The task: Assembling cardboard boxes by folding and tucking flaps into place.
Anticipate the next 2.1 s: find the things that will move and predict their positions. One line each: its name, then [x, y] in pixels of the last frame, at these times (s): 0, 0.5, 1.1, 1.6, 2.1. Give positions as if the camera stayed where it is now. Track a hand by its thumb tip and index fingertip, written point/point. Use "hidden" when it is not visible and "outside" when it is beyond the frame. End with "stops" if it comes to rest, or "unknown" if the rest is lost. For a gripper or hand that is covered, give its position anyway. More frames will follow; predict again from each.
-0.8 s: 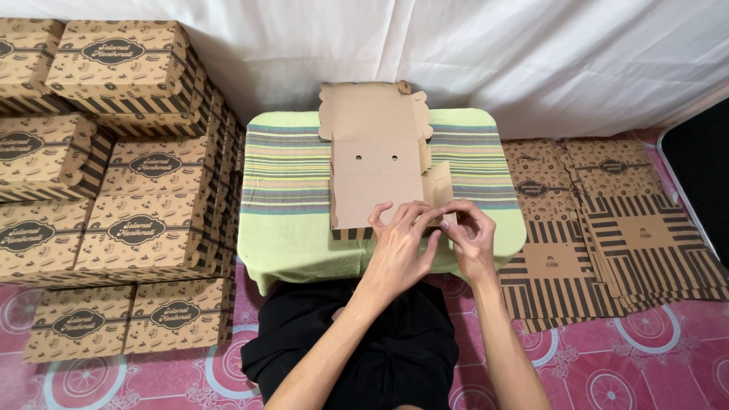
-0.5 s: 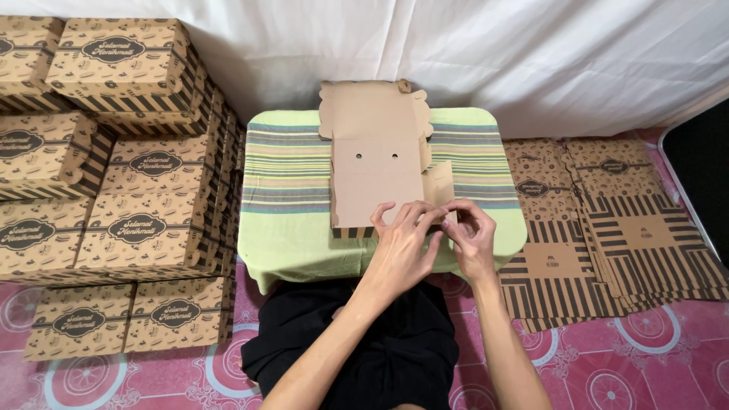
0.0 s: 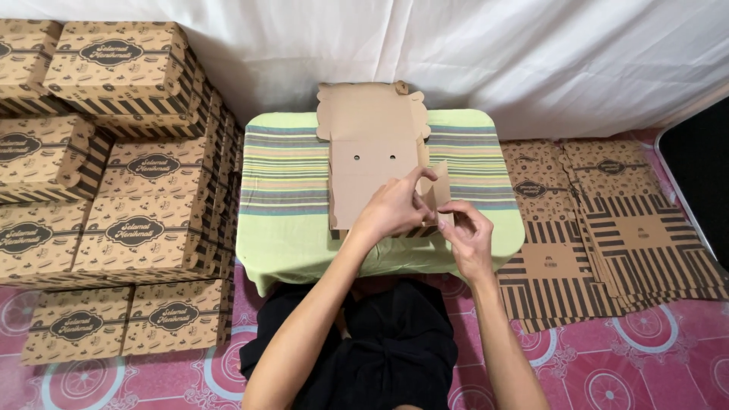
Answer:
right hand: [438, 222]/[439, 211] [439, 215]/[441, 190] [436, 219]/[431, 203] [436, 219]/[430, 203] [441, 220]/[437, 200]

